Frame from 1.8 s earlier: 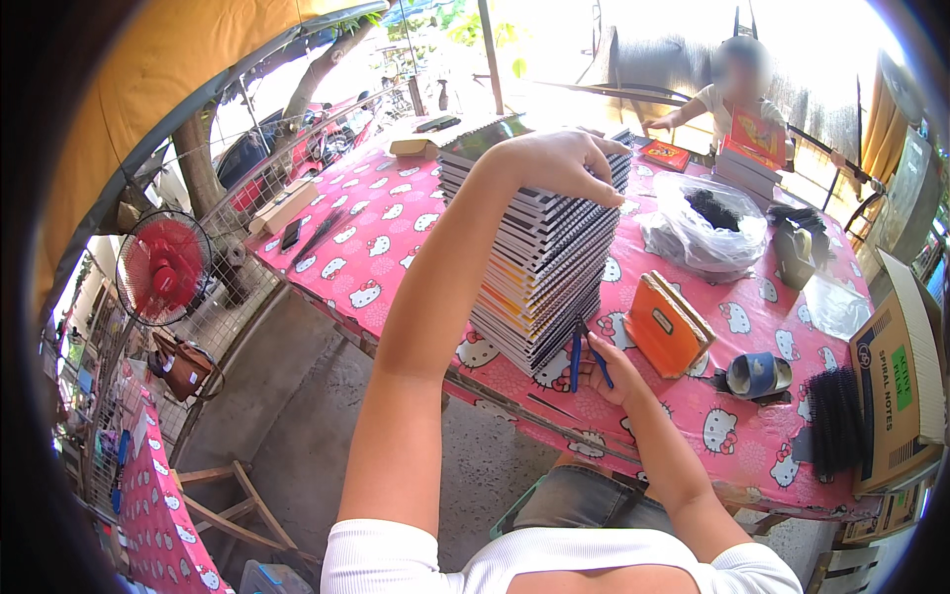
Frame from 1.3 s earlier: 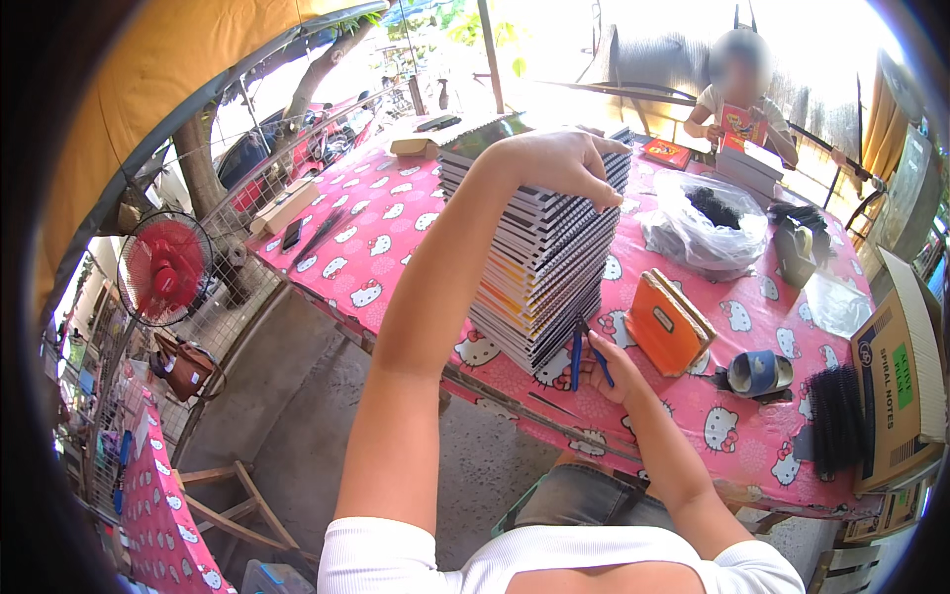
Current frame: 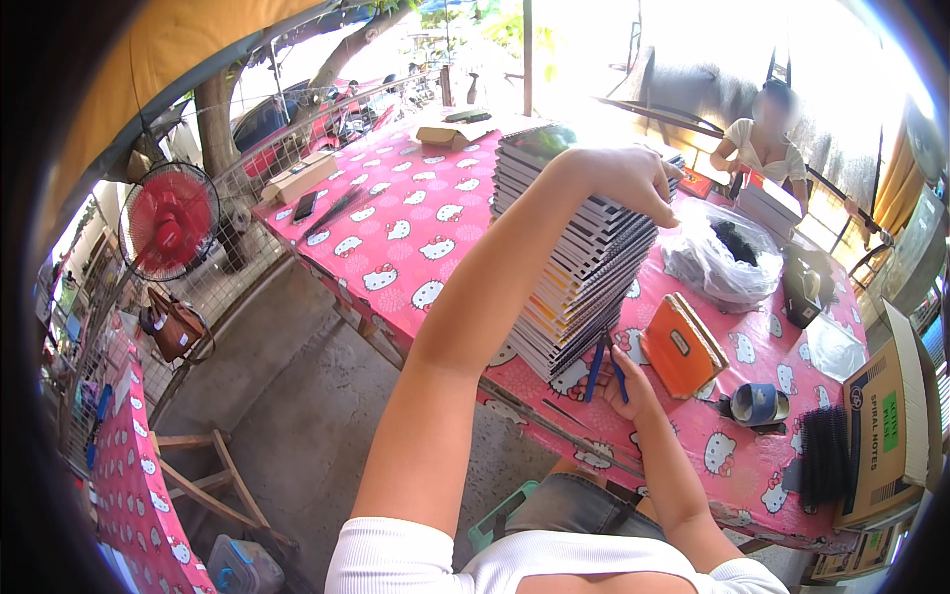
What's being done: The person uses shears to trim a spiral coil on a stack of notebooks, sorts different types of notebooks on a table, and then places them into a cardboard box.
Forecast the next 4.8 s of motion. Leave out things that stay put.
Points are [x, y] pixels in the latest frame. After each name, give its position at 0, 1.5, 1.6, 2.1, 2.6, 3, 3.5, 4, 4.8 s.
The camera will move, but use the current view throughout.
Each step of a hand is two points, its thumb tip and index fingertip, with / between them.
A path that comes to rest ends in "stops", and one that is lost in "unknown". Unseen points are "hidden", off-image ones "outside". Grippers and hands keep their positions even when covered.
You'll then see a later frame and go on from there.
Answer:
blue-handled cutting pliers: [606, 356] [606, 356] [606, 357] [604, 357] [603, 358] [601, 356] [606, 353] [724, 214] [615, 297]
left hand: [671, 225]/[660, 220] [667, 226]/[656, 218] [668, 225]/[655, 219] [670, 225]/[653, 219] [668, 229]/[652, 219] [666, 235]/[650, 219] [665, 235]/[653, 220] [664, 230]/[651, 220] [664, 225]/[637, 220]
right hand: [616, 347]/[597, 355] [616, 347]/[598, 355] [616, 348]/[598, 355] [615, 348]/[595, 355] [612, 349]/[593, 357] [610, 349]/[591, 357] [620, 339]/[602, 346] [742, 204]/[717, 201] [601, 312]/[625, 286]

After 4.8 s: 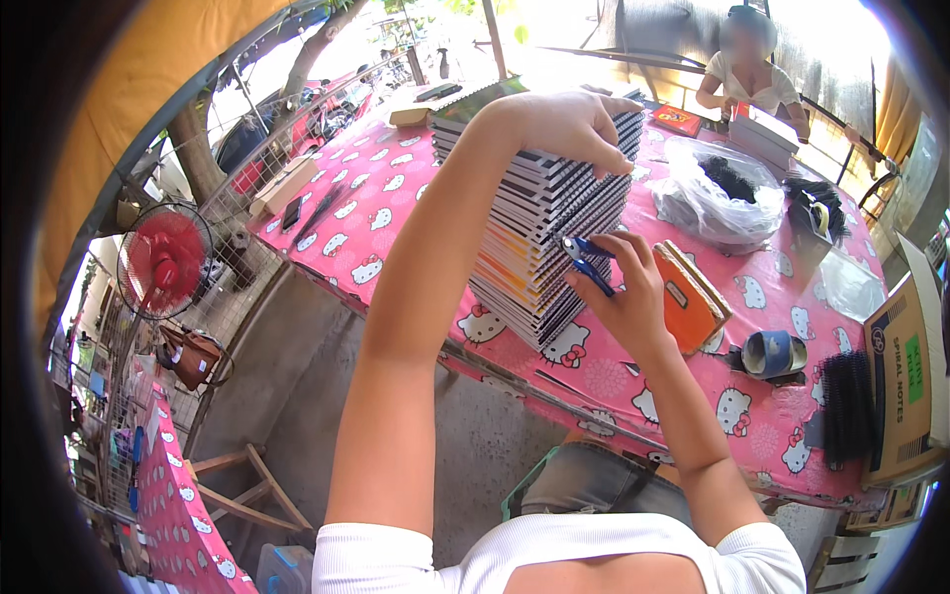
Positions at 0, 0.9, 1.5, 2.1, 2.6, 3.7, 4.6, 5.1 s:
blue-handled cutting pliers: [585, 257] [584, 273] [579, 276] [570, 279] [585, 281] [596, 315] [592, 334] [589, 334]
right hand: [572, 274]/[595, 243] [590, 250]/[583, 268] [579, 275]/[590, 267] [580, 276]/[587, 277] [568, 295]/[590, 272] [585, 327]/[595, 307] [588, 348]/[600, 322] [583, 348]/[594, 321]

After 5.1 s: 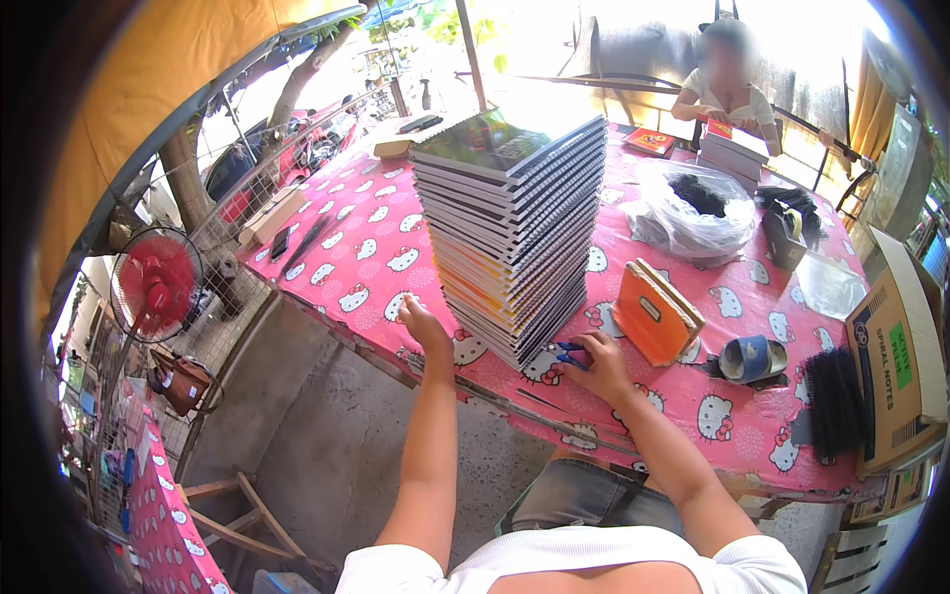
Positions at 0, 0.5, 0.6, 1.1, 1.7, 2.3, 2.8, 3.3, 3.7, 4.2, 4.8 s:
left hand: [400, 295]/[411, 294] [428, 307]/[456, 297] [430, 306]/[457, 300] [431, 306]/[452, 300] [434, 305]/[454, 301] [433, 305]/[451, 301] [435, 304]/[448, 300] [440, 305]/[444, 299] [437, 305]/[444, 300] [440, 304]/[451, 299] [439, 305]/[454, 301]

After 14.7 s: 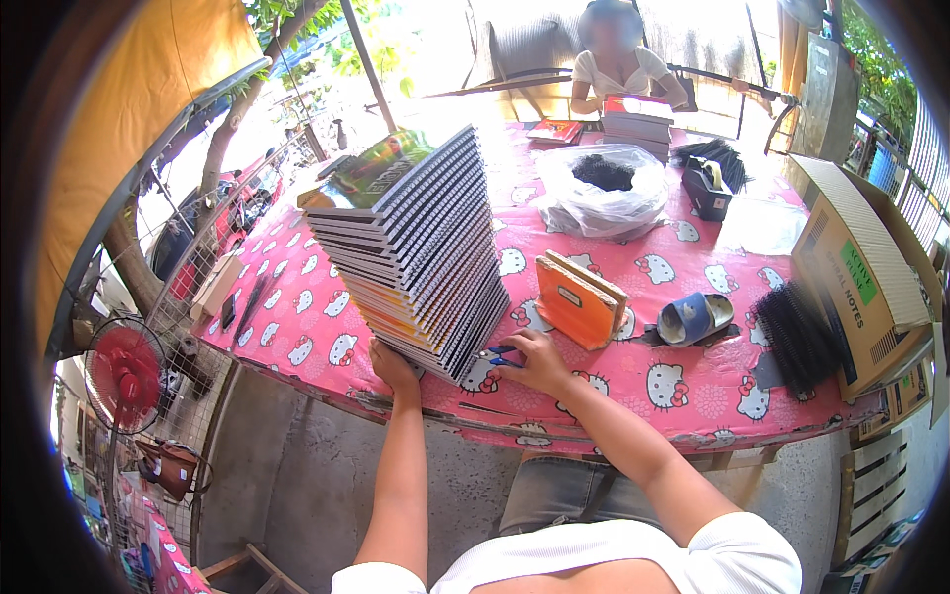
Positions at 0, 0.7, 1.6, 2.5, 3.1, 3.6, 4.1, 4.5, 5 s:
blue-handled cutting pliers: [502, 356] [499, 357] [503, 356] [498, 358] [503, 362] [506, 369] [508, 368] [517, 349] [475, 350]
right hand: [498, 371]/[502, 342] [496, 370]/[502, 341] [498, 370]/[502, 341] [496, 372]/[500, 344] [500, 376]/[504, 347] [503, 384]/[512, 348] [505, 385]/[513, 347] [512, 365]/[519, 343] [474, 365]/[482, 335]

